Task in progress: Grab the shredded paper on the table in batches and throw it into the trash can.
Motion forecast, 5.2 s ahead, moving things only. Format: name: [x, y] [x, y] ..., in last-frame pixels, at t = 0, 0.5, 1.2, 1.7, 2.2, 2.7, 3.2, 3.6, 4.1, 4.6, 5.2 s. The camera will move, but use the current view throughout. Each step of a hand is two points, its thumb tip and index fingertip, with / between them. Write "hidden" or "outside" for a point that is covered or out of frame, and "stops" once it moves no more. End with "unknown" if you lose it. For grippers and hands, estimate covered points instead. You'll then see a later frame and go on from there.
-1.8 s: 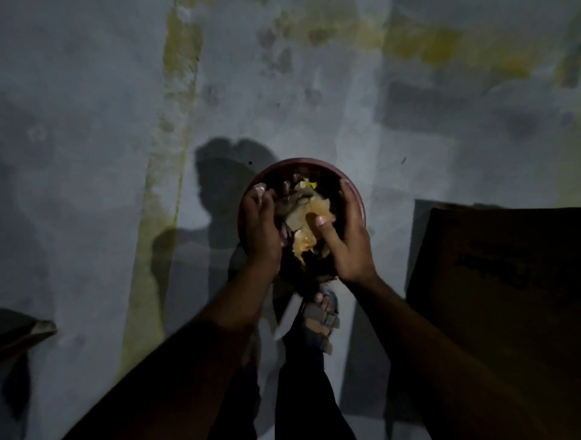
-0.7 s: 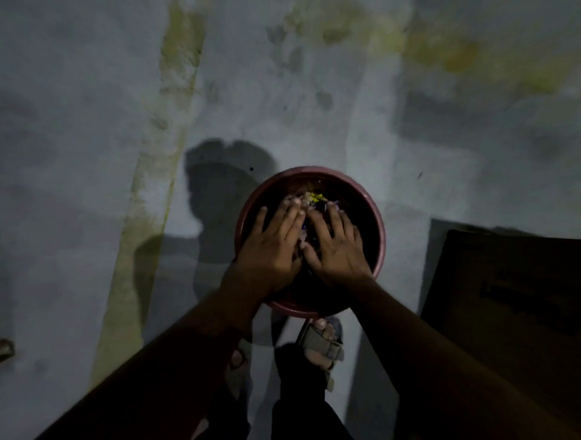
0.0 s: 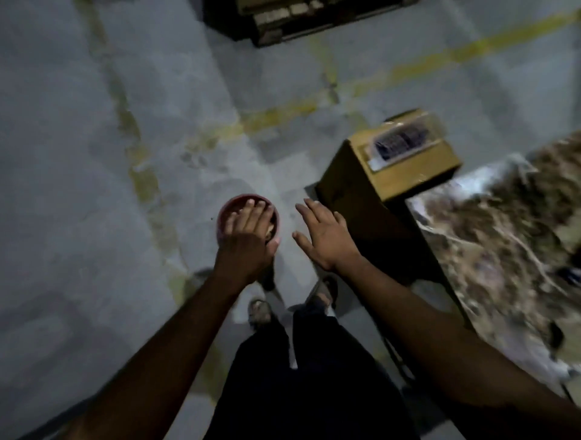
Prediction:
left hand: [275, 241]/[268, 212] [528, 321]/[521, 275] outside outside outside outside [549, 400]/[546, 344] outside outside outside outside
right hand: [295, 230]/[301, 204] [550, 338]/[568, 306] outside outside outside outside outside outside [579, 384]/outside outside outside

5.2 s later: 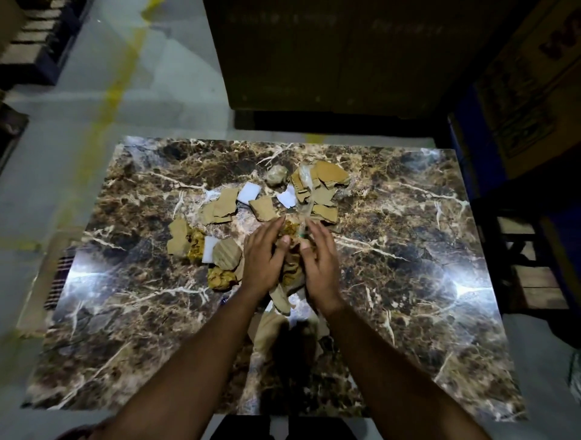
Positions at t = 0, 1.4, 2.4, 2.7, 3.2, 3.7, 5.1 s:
bunch of crumpled tape and cardboard scraps: [291, 257] [270, 214] [278, 222] [294, 221] [278, 247] outside outside
left hand: [287, 234]/[283, 216] [266, 205]/[259, 183] [263, 196]/[254, 198] [280, 206]/[299, 190] [264, 251]/[270, 234] outside outside
right hand: [304, 239]/[308, 219] [273, 212]/[265, 183] [259, 239]/[269, 217] [304, 194]/[304, 186] [289, 227]/[269, 225] [10, 414]/outside outside

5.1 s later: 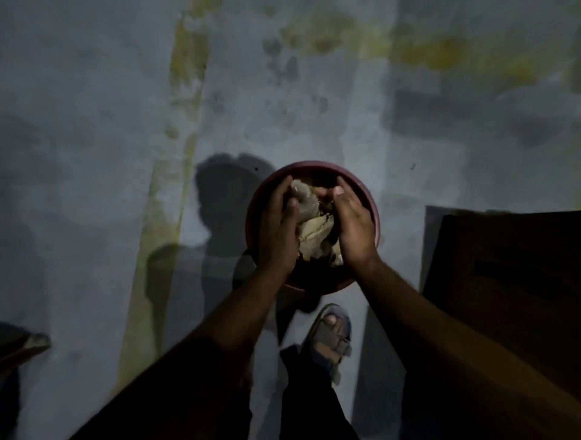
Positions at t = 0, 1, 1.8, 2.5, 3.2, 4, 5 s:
bunch of crumpled tape and cardboard scraps: [314, 227] [304, 225] [353, 264] [353, 264] hidden hidden hidden
left hand: [293, 196]/[290, 181] [300, 227]/[295, 208] unknown
right hand: [333, 192]/[318, 189] [304, 219]/[310, 193] unknown

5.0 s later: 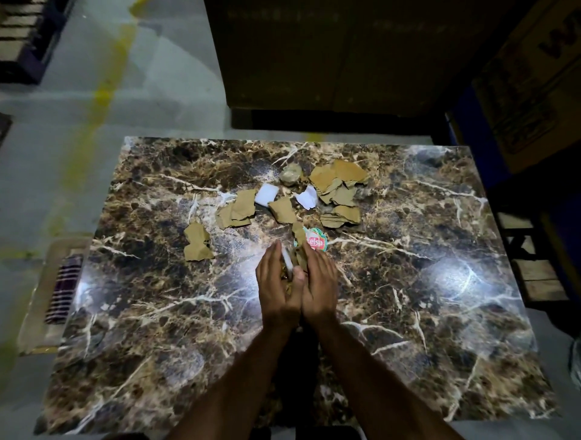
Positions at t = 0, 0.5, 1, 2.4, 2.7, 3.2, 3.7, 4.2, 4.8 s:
bunch of cardboard scraps and yellow tape wads: [294, 270] [301, 265] [312, 268] [375, 280] [392, 286] [420, 286] [435, 274] [339, 317] outside
left hand: [295, 266]/[281, 244] [294, 245]/[293, 256] [282, 248]/[303, 243] [332, 317]/[314, 309] [358, 329]/[339, 286] [351, 268]/[339, 271] [393, 241]/[396, 248] [320, 287]/[308, 276] outside
right hand: [301, 265]/[303, 243] [301, 245]/[291, 244] [300, 258]/[307, 255] [373, 256]/[383, 253] [391, 260]/[396, 259] [416, 258]/[417, 257] [438, 232]/[448, 234] [337, 260]/[311, 260] outside

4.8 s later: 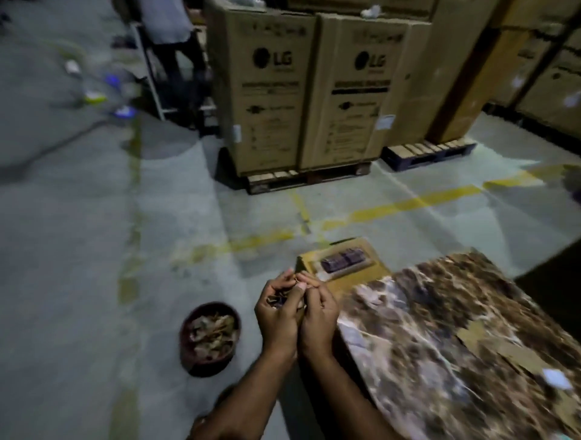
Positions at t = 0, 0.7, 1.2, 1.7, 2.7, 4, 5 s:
bunch of cardboard scraps and yellow tape wads: [292, 296] [192, 296] [203, 316] [211, 330] [163, 282] hidden hidden
bunch of flat cardboard and white paper scraps: [540, 372] hidden hidden hidden hidden [548, 401] [509, 424]
left hand: [302, 290]/[297, 287] [189, 291]/[192, 289] [204, 328]/[199, 317] [210, 342]/[205, 333] [216, 268]/[216, 243] [560, 394]/[543, 361] [552, 393]/[550, 364]
right hand: [303, 286]/[295, 277] [201, 288]/[197, 289] [209, 316]/[209, 307] [210, 340]/[212, 327] [222, 262]/[232, 244] outside outside

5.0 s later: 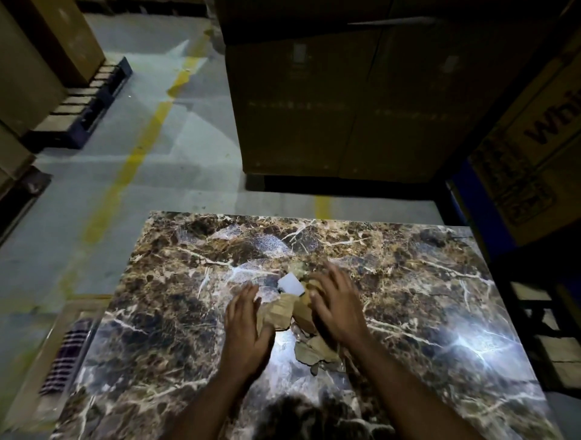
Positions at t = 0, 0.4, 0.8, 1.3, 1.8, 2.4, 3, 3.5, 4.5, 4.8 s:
bunch of flat cardboard and white paper scraps: [295, 313] [292, 321] [288, 326] [289, 302] [291, 300] [289, 311] [292, 310] [294, 330] outside hidden
left hand: [268, 316]/[255, 285] [258, 312]/[251, 286] [255, 352]/[236, 326] [282, 303]/[274, 281] [291, 301]/[287, 289] [299, 308]/[283, 305] [298, 306]/[283, 306] [289, 304]/[278, 325] outside unknown
right hand: [313, 289]/[311, 272] [313, 301]/[312, 274] [320, 318]/[327, 290] [293, 305]/[298, 284] [300, 296]/[294, 288] [299, 310]/[292, 315] [304, 305]/[308, 281] [295, 311]/[290, 305] outside unknown

